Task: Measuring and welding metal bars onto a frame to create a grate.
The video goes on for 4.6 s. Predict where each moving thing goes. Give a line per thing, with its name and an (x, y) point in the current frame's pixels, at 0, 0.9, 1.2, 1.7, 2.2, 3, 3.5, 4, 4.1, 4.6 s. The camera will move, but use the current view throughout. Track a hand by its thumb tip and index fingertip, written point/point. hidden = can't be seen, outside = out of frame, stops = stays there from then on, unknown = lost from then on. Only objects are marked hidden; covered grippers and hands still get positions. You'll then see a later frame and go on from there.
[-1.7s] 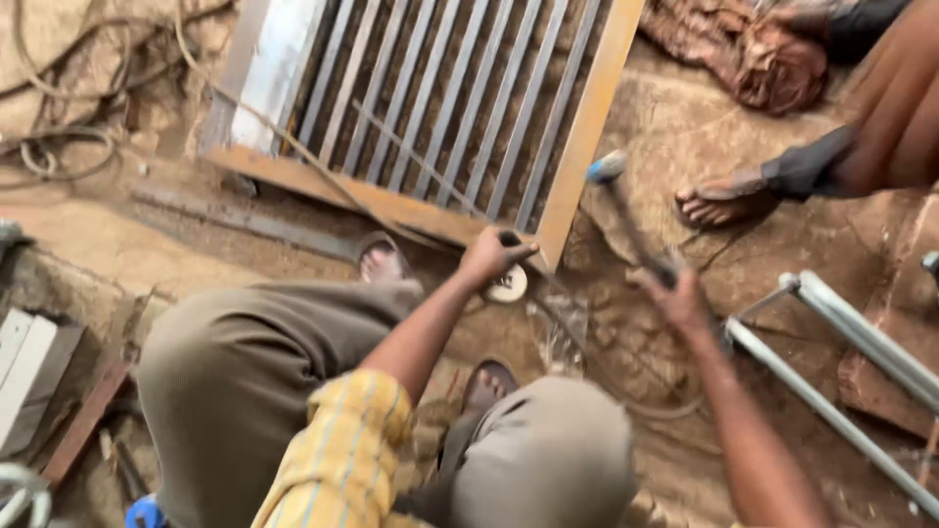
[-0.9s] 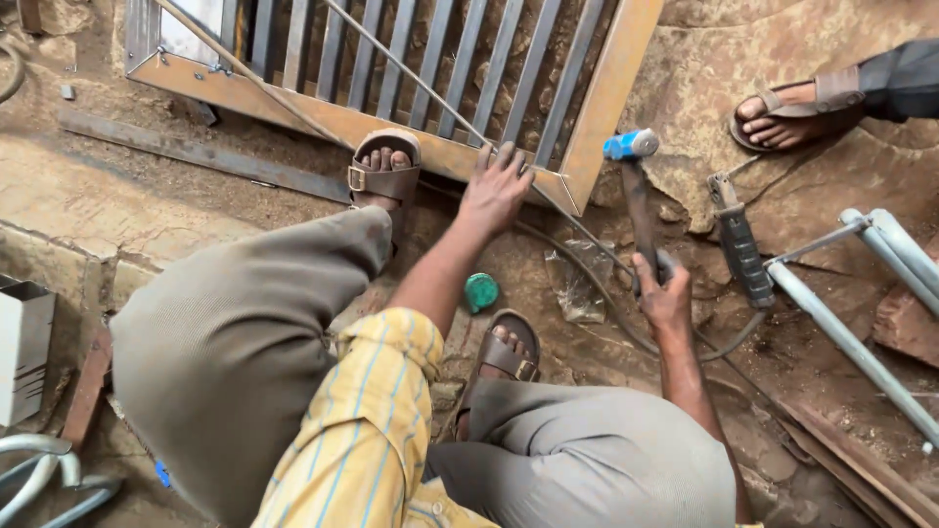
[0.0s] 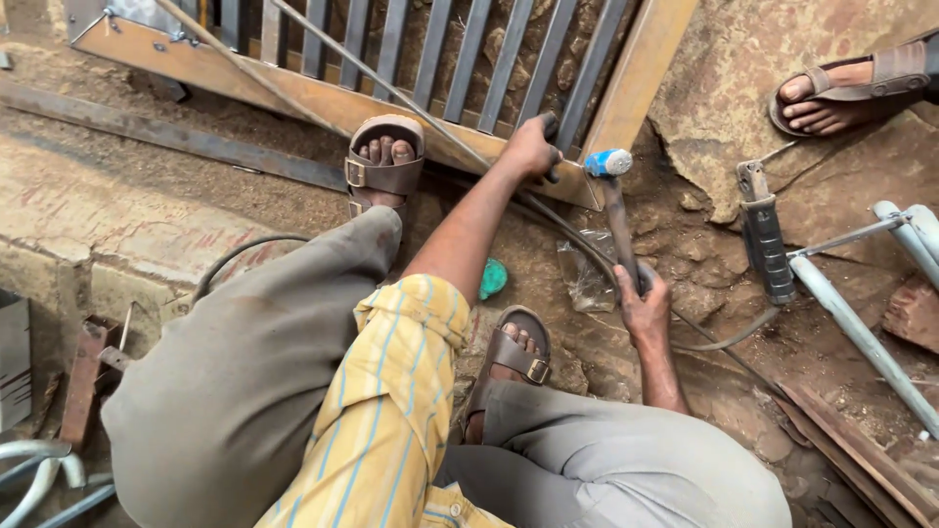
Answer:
blue-headed hammer: (618, 220) (666, 215) (664, 238) (617, 222) (631, 198) (651, 193) (657, 215) (647, 217) (648, 217) (642, 262)
left hand: (560, 149)/(555, 113) (553, 143)/(560, 117) (552, 146)/(558, 119) (553, 142)/(557, 116) (558, 138)/(555, 117) (556, 148)/(565, 119) (559, 146)/(558, 126) (569, 138)/(556, 112) (607, 167)/(589, 143) (627, 264)/(656, 252)
right hand: (618, 268)/(623, 265) (651, 268)/(645, 277) (642, 281)/(630, 285) (628, 261)/(623, 270) (625, 246)/(623, 262) (648, 248)/(636, 258) (644, 255)/(638, 260) (645, 268)/(618, 285) (649, 271)/(612, 281) (772, 265)/(683, 227)

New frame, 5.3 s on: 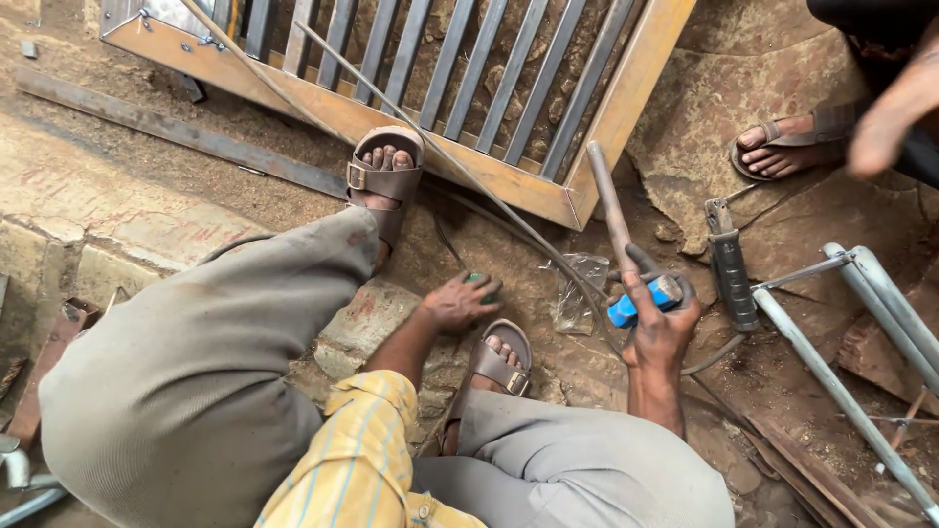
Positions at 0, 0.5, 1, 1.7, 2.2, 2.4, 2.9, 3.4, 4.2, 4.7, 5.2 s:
blue-headed hammer: (622, 249) (605, 236) (608, 213) (674, 247) (597, 196) (574, 196) (575, 189) (593, 189) (585, 231) (616, 247) (662, 248)
white and green tape measure: (475, 282) (475, 282) (475, 282) (475, 282) (475, 282) (475, 282) (475, 282) (475, 282) (475, 282) (475, 282) (494, 289)
left hand: (481, 323)/(502, 304) (487, 316)/(502, 302) (495, 314)/(507, 292) (589, 152)/(575, 113) (567, 177)/(544, 154) (564, 177)/(543, 157) (562, 173)/(543, 156) (558, 176)/(539, 158) (540, 175)/(536, 161) (540, 177)/(529, 156) (514, 281)/(521, 271)
right hand: (634, 276)/(642, 273) (619, 263)/(624, 261) (629, 222)/(628, 224) (763, 253)/(709, 231) (590, 191)/(580, 199) (578, 189)/(567, 198) (583, 184)/(572, 196) (594, 185)/(585, 197) (593, 233)/(601, 224) (606, 250)/(605, 256) (658, 260)/(683, 240)

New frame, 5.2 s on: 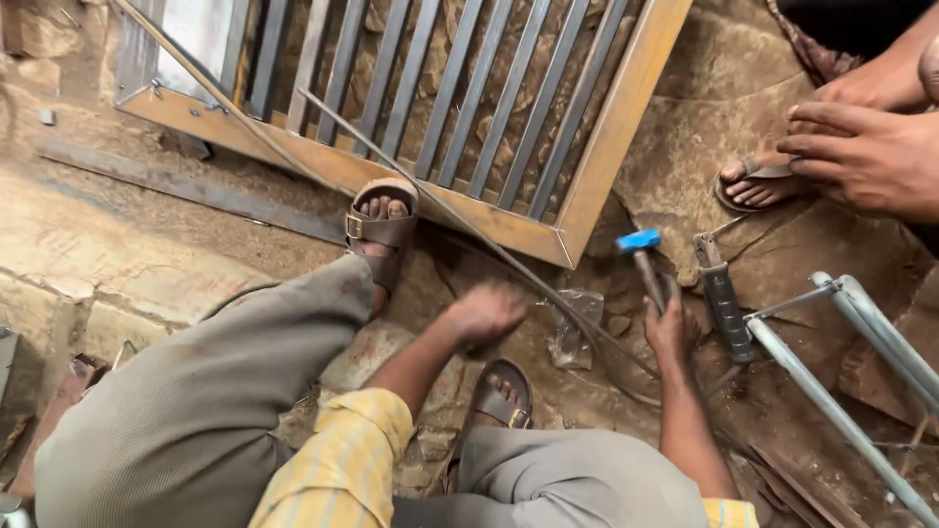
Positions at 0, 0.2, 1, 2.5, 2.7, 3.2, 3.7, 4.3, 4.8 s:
blue-headed hammer: (650, 282) (647, 287) (636, 299) (642, 291) (647, 296) (647, 298) (648, 295) (645, 298) (625, 295)
white and green tape measure: (493, 331) (499, 333) (523, 339) (458, 156) (459, 161) (461, 156) (462, 154) hidden hidden
left hand: (509, 318)/(515, 308) (483, 352)/(500, 336) (515, 368)/(522, 337) (467, 161)/(466, 163) (471, 154)/(470, 157) (469, 158)/(469, 160) (473, 153)/(473, 156) (524, 244)/(519, 226) (534, 227)/(536, 189)
right hand: (647, 294)/(670, 274) (646, 304)/(669, 287) (615, 290)/(619, 281) (655, 262)/(630, 263) (670, 293)/(657, 294) (633, 311)/(664, 297) (637, 307)/(660, 291) (639, 303)/(652, 299) (620, 303)/(608, 313)

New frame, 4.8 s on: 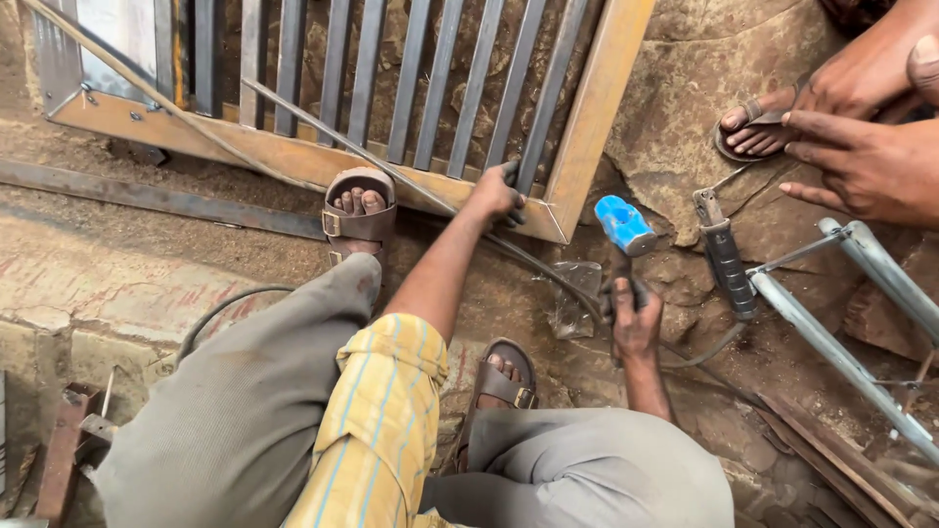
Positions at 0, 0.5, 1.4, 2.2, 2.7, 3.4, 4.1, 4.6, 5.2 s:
blue-headed hammer: (622, 271) (598, 245) (575, 146) (627, 206) (638, 220) (628, 213) (586, 193) (564, 187) (582, 192)
left hand: (521, 204)/(520, 161) (523, 195)/(517, 164) (522, 197)/(516, 166) (508, 185)/(514, 164) (464, 54)/(434, 75) (453, 253)/(458, 248) (520, 186)/(521, 161) (521, 188)/(517, 155) (521, 191)/(520, 165)
right hand: (617, 284)/(605, 294) (592, 256)/(583, 276) (557, 143)/(541, 125) (615, 236)/(634, 210) (715, 253)/(759, 231) (616, 256)/(638, 251) (600, 237)/(598, 255) (578, 227)/(588, 243) (589, 238)/(591, 256)

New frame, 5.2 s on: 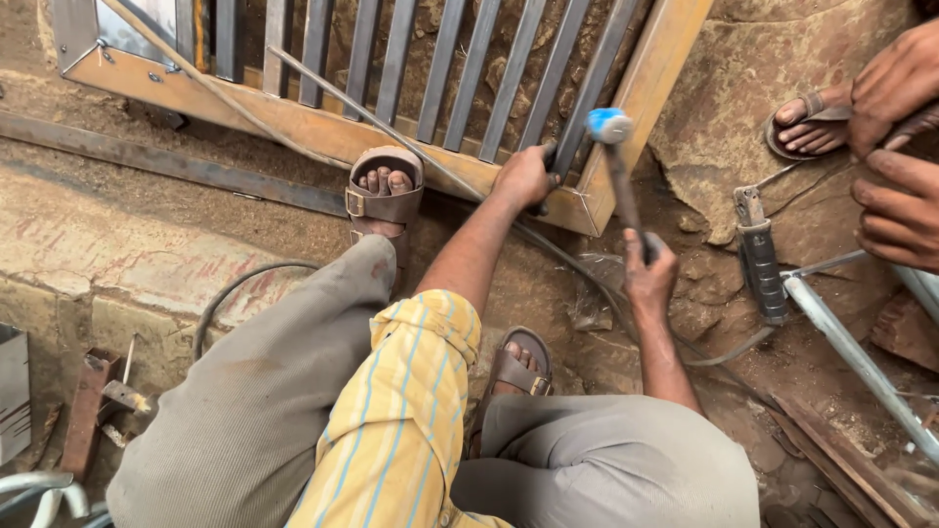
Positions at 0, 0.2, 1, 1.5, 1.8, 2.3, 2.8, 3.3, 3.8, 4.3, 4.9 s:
blue-headed hammer: (624, 185) (692, 193) (685, 215) stops
black welding electrode holder: (761, 258) (761, 258) (757, 248) (746, 243) (743, 249) (748, 246) (741, 245) (754, 246) stops
left hand: (558, 180)/(559, 151) (553, 166)/(554, 144) (534, 184)/(548, 144) (260, 262)/(392, 184) (377, 448)/(366, 311) outside/(503, 435) (442, 500)/(461, 387) (433, 489)/(480, 394) (460, 478)/(520, 386) (440, 430)/(503, 350) (466, 486)/(516, 419)
right hand: (626, 234)/(625, 251) (677, 245)/(674, 257) (735, 258)/(774, 236) (728, 254)/(770, 240) (725, 254)/(772, 238) (725, 251)/(758, 237) (719, 250)/(749, 243) (737, 261)/(768, 241) (731, 256)/(766, 237) stops

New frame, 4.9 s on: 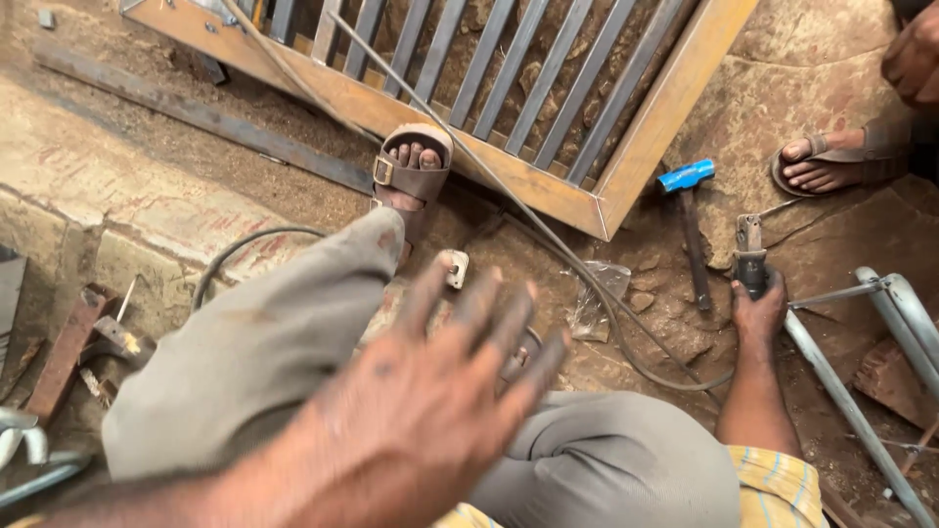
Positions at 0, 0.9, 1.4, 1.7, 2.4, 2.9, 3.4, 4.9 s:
black welding electrode holder: (751, 271) (750, 274) (751, 274) (751, 273) (742, 273) (744, 309) (844, 226) (786, 128)
left hand: (499, 394)/(556, 331) (509, 405)/(543, 332) (483, 432)/(546, 346) (485, 418)/(546, 344) (498, 416)/(549, 336) (483, 407)/(527, 327) (487, 406)/(513, 350) (474, 371)/(492, 310)
right hand: (731, 278)/(766, 265) (734, 283)/(767, 265) (732, 283)/(765, 266) (734, 284)/(766, 265) (729, 285)/(760, 264) (718, 334)/(756, 314) (823, 243)/(864, 199) (754, 159)/(795, 79)

